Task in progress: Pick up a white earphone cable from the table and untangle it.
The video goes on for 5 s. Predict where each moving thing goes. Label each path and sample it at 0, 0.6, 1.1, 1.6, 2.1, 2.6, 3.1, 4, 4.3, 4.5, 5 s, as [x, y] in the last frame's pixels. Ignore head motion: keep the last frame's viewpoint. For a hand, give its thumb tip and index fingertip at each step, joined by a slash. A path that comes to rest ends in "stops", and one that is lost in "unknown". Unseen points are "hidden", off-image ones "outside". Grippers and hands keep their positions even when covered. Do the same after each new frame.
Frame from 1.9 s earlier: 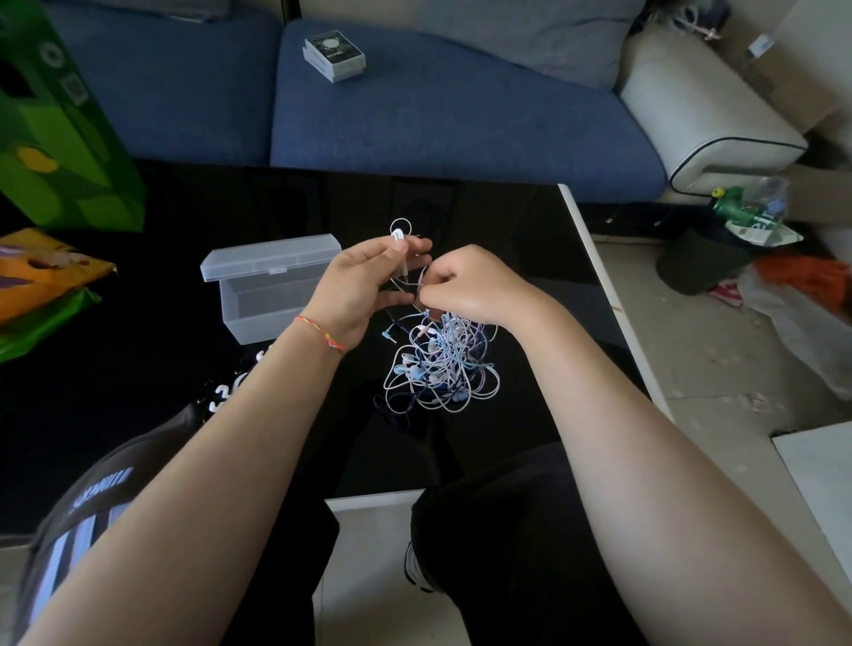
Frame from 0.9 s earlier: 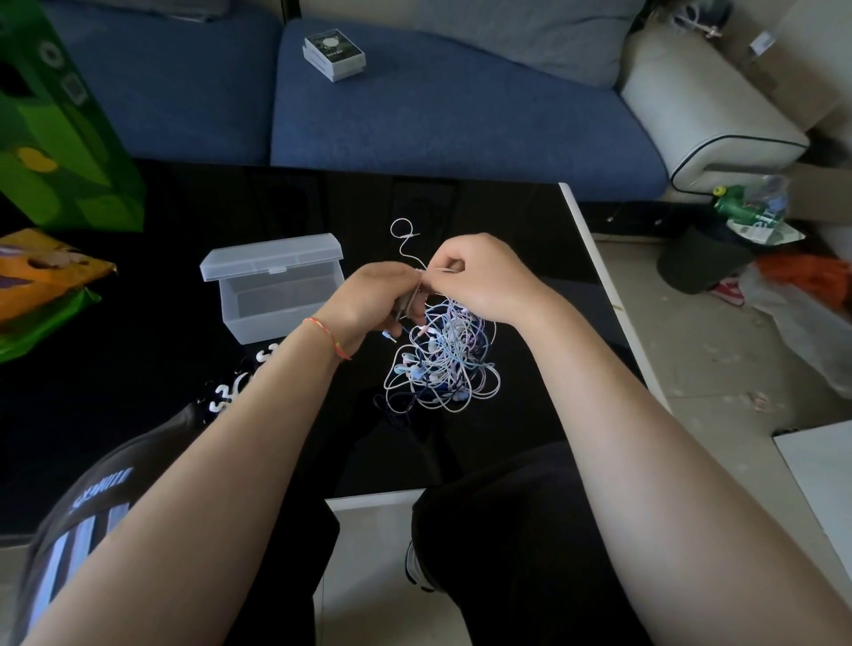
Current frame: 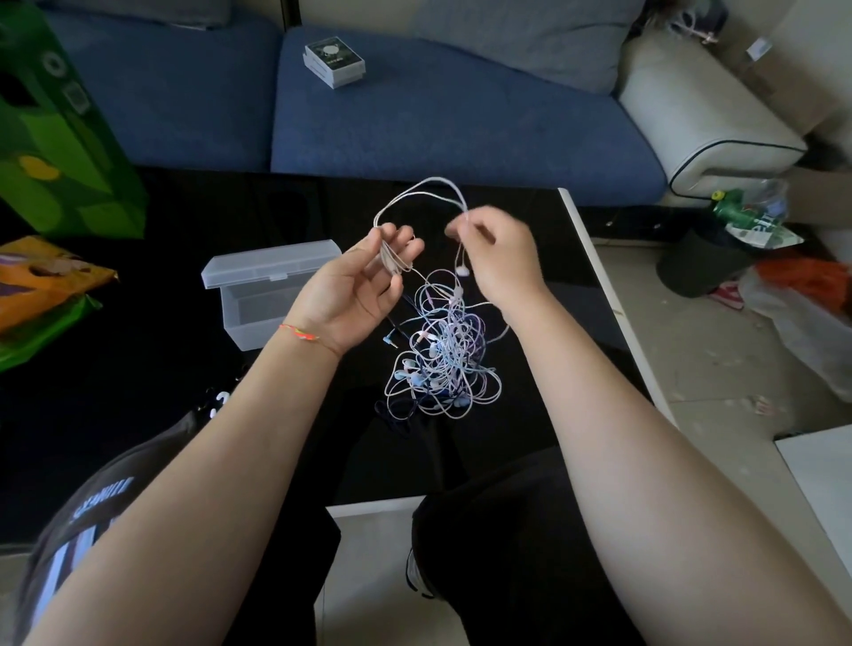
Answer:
white earphone cable: [399, 249] [426, 286] [422, 286] [427, 288] [423, 291] [429, 302] [410, 265] [385, 271] [402, 296] [411, 306] [429, 312]
left hand: [382, 233]/[394, 229] [413, 270]/[414, 278] [411, 272]/[411, 284] [422, 279]/[430, 281] [426, 279]/[437, 294] [434, 295]/[445, 308] [404, 251]/[413, 235] [384, 262]/[397, 254] [398, 291]/[412, 294] [402, 303]/[415, 312] [434, 301]/[452, 316]
right hand: [468, 225]/[450, 229] [435, 318]/[444, 279] [431, 270]/[430, 274] [435, 266]/[428, 260] [440, 277]/[423, 273] [446, 271]/[434, 263] [423, 286]/[413, 304] [439, 364]/[433, 372] [428, 325]/[420, 339] [443, 307]/[437, 323] [458, 259]/[450, 280]

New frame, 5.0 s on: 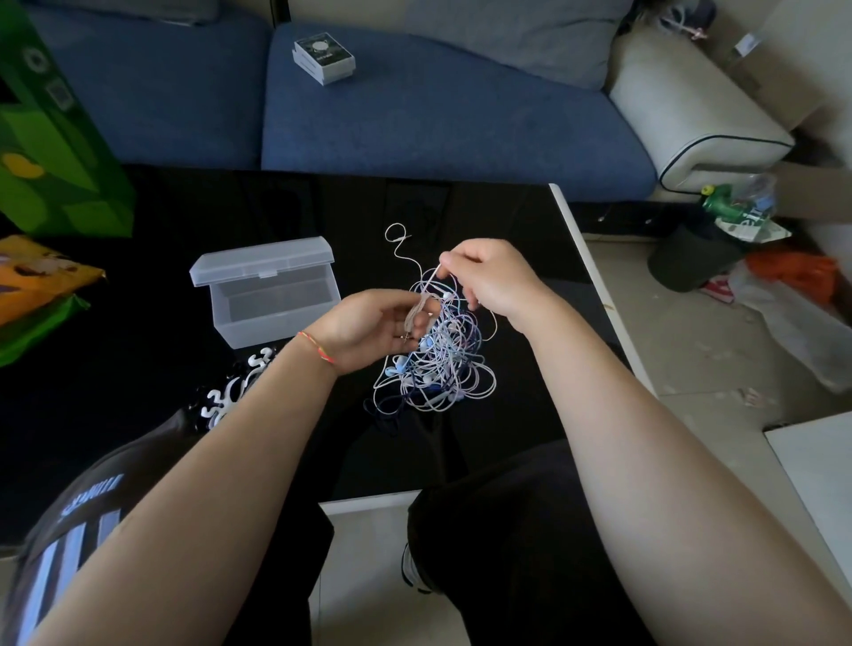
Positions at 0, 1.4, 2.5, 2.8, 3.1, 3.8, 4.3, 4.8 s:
white earphone cable: [419, 308] [376, 282] [375, 290] [378, 292] [383, 296] [377, 330] [365, 334] [376, 336]
left hand: [424, 296]/[442, 311] [367, 271]/[383, 268] [378, 269]/[361, 291] [375, 277]/[363, 295] [378, 288]/[366, 300] [369, 315]/[389, 317] [354, 330]/[365, 331] [358, 331]/[371, 344]
right hand: [447, 255]/[439, 275] [388, 302]/[386, 283] [380, 297]/[380, 303] [379, 301]/[386, 311] [383, 303]/[391, 311] [385, 311]/[374, 322] [368, 326]/[369, 312] [394, 323]/[378, 323]

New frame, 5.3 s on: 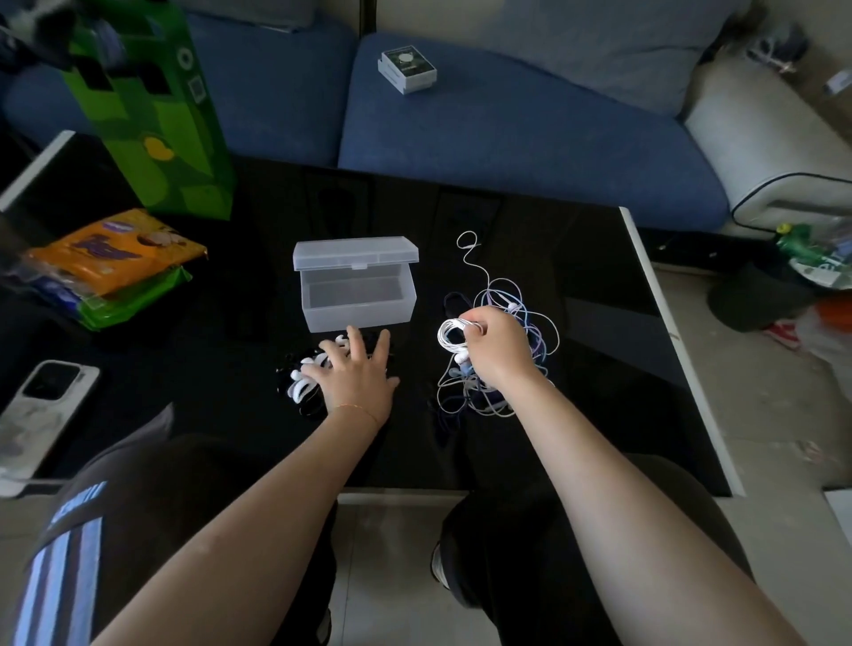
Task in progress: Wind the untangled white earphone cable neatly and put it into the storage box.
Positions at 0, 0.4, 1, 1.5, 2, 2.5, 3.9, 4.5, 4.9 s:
white earphone cable: [455, 337] [457, 337] [465, 326] [471, 320] [460, 324] [464, 318] [469, 331] [473, 338] [466, 345]
black and white cable clip: hidden [400, 347] [423, 335] [443, 336] [445, 350] [452, 345] [458, 354] stops
left hand: [394, 374]/[382, 327] [413, 355]/[411, 347] [439, 313]/[431, 330] [446, 338]/[447, 337] [449, 327]/[434, 326] [449, 329]/[462, 334] [455, 336]/[471, 340] [467, 340]/[470, 349] [460, 358]/[473, 352]
right hand: [475, 326]/[458, 323] [476, 322]/[461, 316] [477, 311]/[463, 307] [478, 314]/[466, 305] [465, 324]/[450, 313] [470, 317]/[458, 304] [479, 319]/[459, 315] [477, 324]/[455, 326] [469, 327]/[459, 322]

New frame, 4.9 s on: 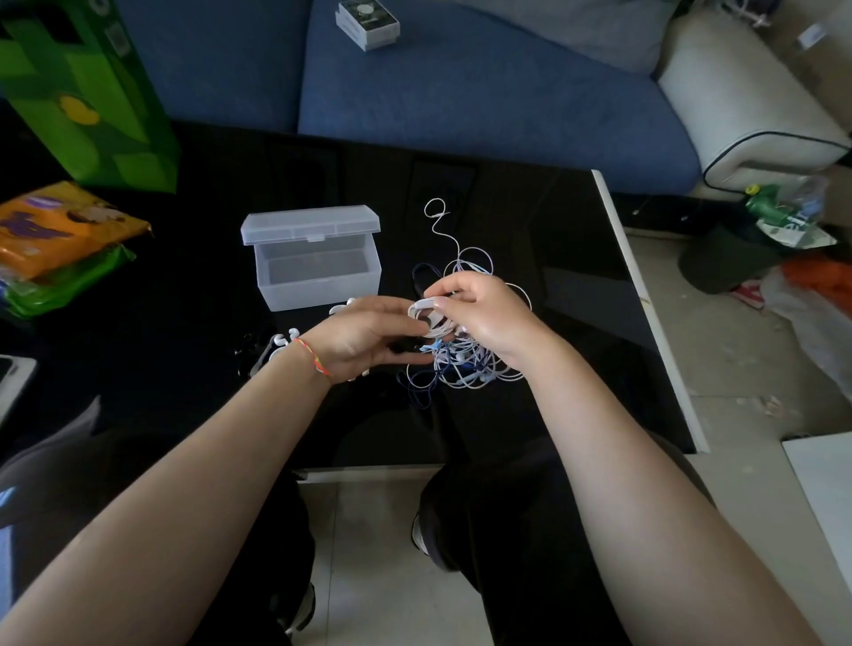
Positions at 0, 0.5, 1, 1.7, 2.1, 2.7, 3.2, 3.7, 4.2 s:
white earphone cable: [431, 317] [433, 308] [433, 305] [415, 301] [404, 288] [421, 287] [426, 294] [418, 274] [431, 275]
black and white cable clip: [429, 324] [429, 300] [428, 288] [407, 278] [404, 272] [427, 291] [429, 293] [418, 283] [434, 262]
clear plastic storage box: [315, 258] [315, 258] [315, 258] [315, 258] [315, 258] [315, 258] [315, 258] [315, 258] [345, 253]
left hand: [425, 331]/[440, 324] [419, 309]/[430, 289] [415, 304]/[427, 288] [398, 297]/[399, 274] [388, 282]/[395, 265] [419, 306]/[429, 293] [409, 298]/[419, 283] [389, 272]/[392, 276] [351, 283]/[364, 270]
right hand: [434, 298]/[424, 294] [434, 292]/[429, 290] [443, 287]/[434, 278] [432, 296]/[430, 286] [437, 292]/[433, 284] [443, 277]/[443, 263] [444, 282]/[438, 281] [442, 269]/[439, 266] [459, 285]/[456, 266]

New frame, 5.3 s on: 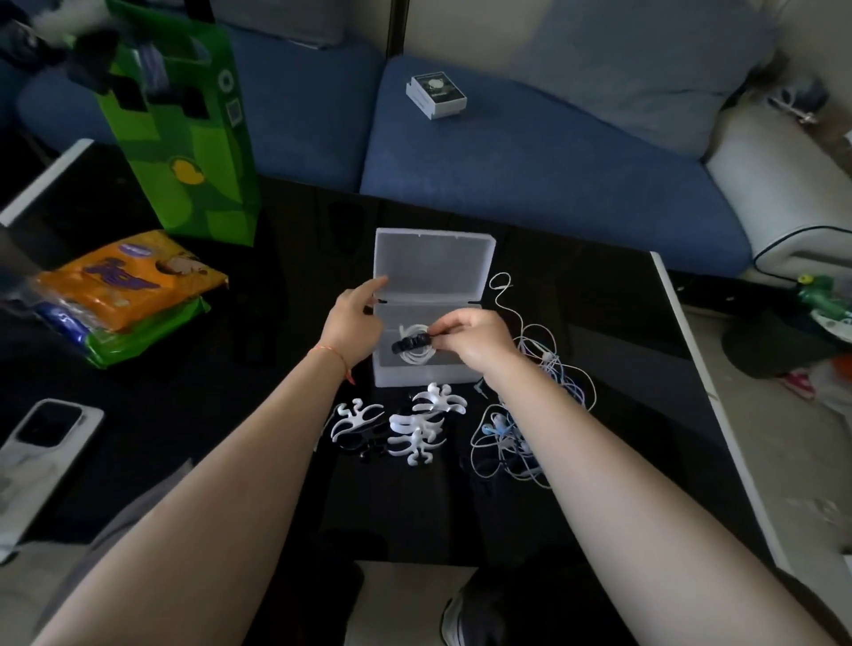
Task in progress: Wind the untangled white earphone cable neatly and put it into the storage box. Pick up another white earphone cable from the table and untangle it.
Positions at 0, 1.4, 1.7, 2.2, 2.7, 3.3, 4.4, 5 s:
white earphone cable: [415, 345] [451, 359] stops
black and white cable clip: [413, 342] [448, 359] stops
clear plastic storage box: [430, 309] [494, 337] stops
white earphone cable: hidden [541, 409] [637, 332] [612, 344] [606, 385] [590, 322] [600, 370] [573, 379]
left hand: [372, 319]/[385, 277] [510, 407]/[521, 399] [531, 425]/[544, 384] [543, 431]/[551, 386] [594, 414]/[600, 349] [503, 300]/[521, 324] [554, 359]/[547, 394] [568, 353]/[572, 403]
right hand: [433, 346]/[430, 334] [559, 410]/[575, 437] [656, 321]/[629, 310] [657, 327]/[633, 310] [628, 386]/[609, 399] [674, 349]/[657, 390] [675, 339]/[671, 308] [568, 394]/[566, 380]

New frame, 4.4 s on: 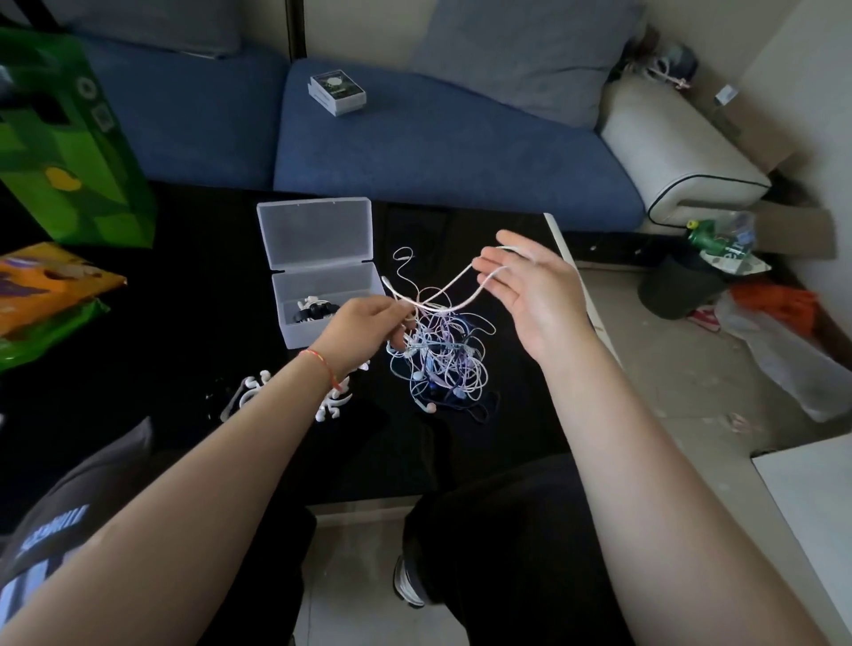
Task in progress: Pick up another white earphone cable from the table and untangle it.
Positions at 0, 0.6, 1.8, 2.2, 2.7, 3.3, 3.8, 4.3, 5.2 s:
white earphone cable: [450, 301] [424, 310] [454, 320] [415, 330] [416, 322] [437, 240] [461, 290] [451, 299] [427, 298]
left hand: [411, 298]/[411, 329] [416, 288]/[427, 331] [402, 318]/[389, 345] [427, 332]/[419, 351] [399, 344]/[398, 350] [406, 262]/[418, 271] [392, 344]/[388, 355] [414, 314]/[419, 319] [392, 305]/[400, 307]
right hand: [503, 264]/[498, 240] [421, 323]/[421, 313] [512, 299]/[521, 318] [430, 318]/[403, 306] [434, 301]/[438, 319] [478, 258]/[463, 269] [546, 239]/[529, 241] [503, 277]/[494, 290] [474, 301]/[464, 312]

